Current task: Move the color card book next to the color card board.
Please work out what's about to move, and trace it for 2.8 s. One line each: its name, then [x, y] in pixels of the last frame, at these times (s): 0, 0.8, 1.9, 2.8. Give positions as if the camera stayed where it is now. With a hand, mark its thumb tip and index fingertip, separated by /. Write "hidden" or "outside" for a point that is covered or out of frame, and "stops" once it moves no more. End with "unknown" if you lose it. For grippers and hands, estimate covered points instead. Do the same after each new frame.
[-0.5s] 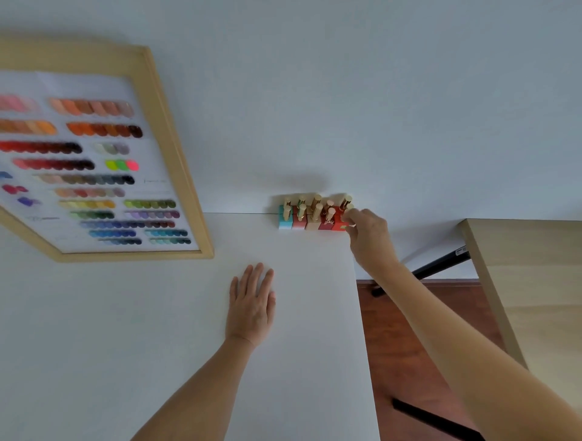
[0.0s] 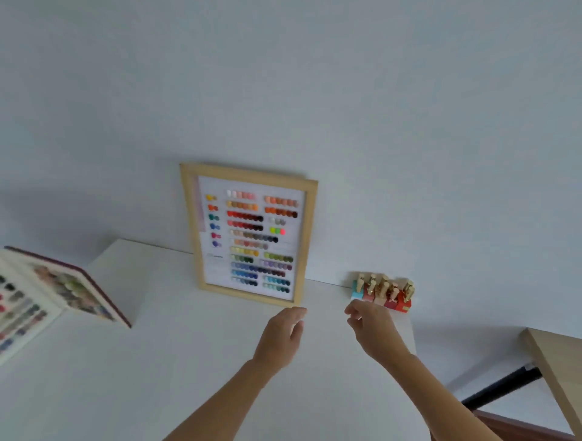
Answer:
color card book with dark red cover: [47, 296] outside [43, 251] [88, 229]
left hand: [301, 322]/[305, 311] outside outside [34, 226]/[30, 228]
right hand: [352, 317]/[346, 312] [14, 295]/[20, 278] [114, 230]/[118, 228] [158, 210]/[157, 203]

